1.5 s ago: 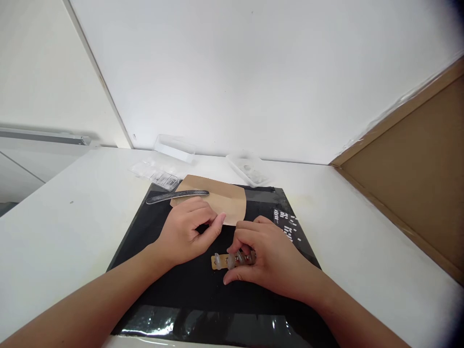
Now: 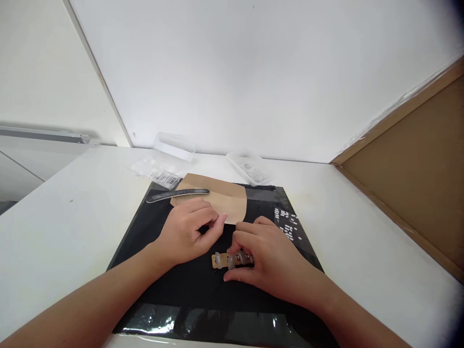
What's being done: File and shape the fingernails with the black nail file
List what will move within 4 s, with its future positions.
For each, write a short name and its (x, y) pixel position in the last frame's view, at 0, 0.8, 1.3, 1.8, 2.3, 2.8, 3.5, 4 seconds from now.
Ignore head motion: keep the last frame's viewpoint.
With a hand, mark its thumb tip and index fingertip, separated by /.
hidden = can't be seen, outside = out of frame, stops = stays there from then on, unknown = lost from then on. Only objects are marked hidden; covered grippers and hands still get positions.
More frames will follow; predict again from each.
left hand: (223, 217)/(213, 231) (222, 218)/(212, 231) (222, 218)/(212, 231) (223, 220)/(212, 232) (223, 220)/(211, 232) (229, 239)/(224, 245) (233, 273)/(230, 269) (235, 270)/(231, 271)
right hand: (226, 280)/(236, 256) (228, 284)/(236, 249) (231, 277)/(238, 254) (232, 276)/(238, 256) (230, 272)/(239, 254) stops

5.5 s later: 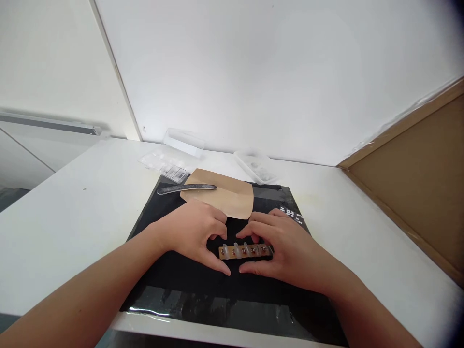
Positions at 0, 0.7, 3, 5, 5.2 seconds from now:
left hand: (228, 277)/(224, 242) (226, 284)/(215, 246) (221, 234)/(219, 227) (208, 233)/(224, 228) (229, 274)/(235, 218)
right hand: (243, 267)/(243, 241) (267, 264)/(261, 239) unknown

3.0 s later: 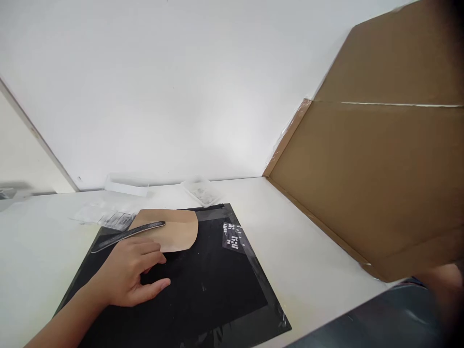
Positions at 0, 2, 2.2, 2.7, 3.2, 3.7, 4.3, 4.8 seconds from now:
left hand: (165, 274)/(164, 267) (133, 284)/(159, 269) (154, 318)/(165, 257) (162, 312)/(164, 251) (160, 245)/(169, 239) (144, 240)/(162, 222) (102, 207)/(51, 188) (71, 205)/(32, 197)

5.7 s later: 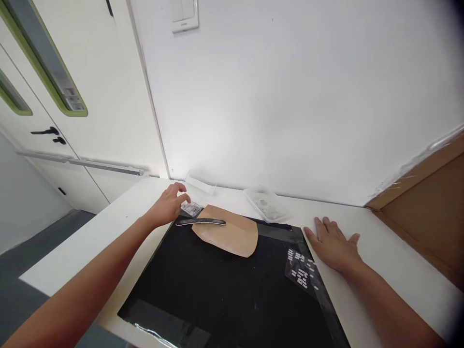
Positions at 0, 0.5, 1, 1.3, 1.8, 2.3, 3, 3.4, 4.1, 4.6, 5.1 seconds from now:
left hand: (177, 206)/(189, 205) (180, 213)/(197, 211) (191, 219)/(195, 218) (189, 220)/(190, 219) (187, 220)/(191, 217) (188, 220)/(190, 220) (188, 217)/(189, 218) (189, 212)/(189, 214) (191, 213)/(192, 215) (191, 214)/(193, 215) (188, 208)/(192, 205)

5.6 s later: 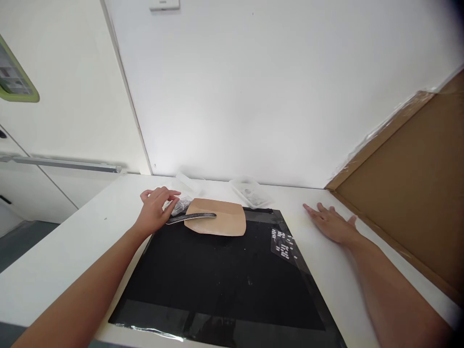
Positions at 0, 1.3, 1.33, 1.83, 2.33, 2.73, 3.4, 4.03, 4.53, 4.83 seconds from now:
clear artificial nail tip: hidden hidden hidden hidden hidden (189, 200) (216, 231) (233, 225) (228, 233) (225, 242)
left hand: (176, 199)/(179, 196) (177, 200)/(179, 197) (177, 200)/(179, 198) (176, 199)/(177, 199) (176, 198)/(177, 199) (186, 202)/(187, 202) (213, 233)/(216, 233) (190, 212)/(192, 209) (213, 233)/(219, 223) (220, 245)/(226, 239)
right hand: (308, 210)/(305, 207) (344, 214)/(359, 214) (344, 214)/(359, 213) (342, 214)/(357, 216) (339, 213)/(347, 222) (313, 198)/(313, 202) (221, 235)/(217, 230) (238, 223)/(234, 224) (230, 229)/(230, 239) (225, 239)/(230, 251)

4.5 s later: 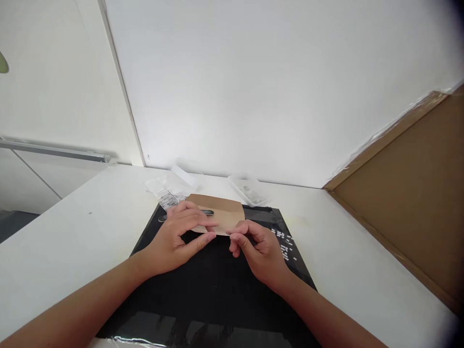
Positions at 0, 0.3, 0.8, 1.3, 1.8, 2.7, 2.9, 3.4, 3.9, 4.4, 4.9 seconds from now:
black curved nail file: (202, 213) (202, 213) (202, 213) (202, 213) (202, 213) (197, 219) (199, 217) (207, 212) (224, 228) stops
clear artificial nail tip: (228, 234) (225, 245) (220, 246) (217, 238) (223, 231) (231, 224) (232, 225) (244, 213) (235, 221) (234, 224) (240, 219)
left hand: (212, 234)/(219, 223) (220, 247)/(227, 241) (216, 245)/(222, 246) (212, 243)/(217, 247) (213, 240)/(216, 232) (205, 217)/(199, 216) (201, 217)/(194, 220) (209, 214)/(207, 214) (230, 229)/(233, 235) (227, 228)/(235, 228) (228, 231)/(235, 232)
right hand: (232, 230)/(231, 240) (226, 241)/(231, 254) (222, 246)/(222, 250) (220, 242)/(221, 242) (229, 231)/(228, 232) (236, 224)/(237, 227) (235, 225)/(239, 230) (247, 214)/(248, 218) (239, 220)/(240, 227) (239, 220)/(241, 229) (244, 218)/(246, 223)

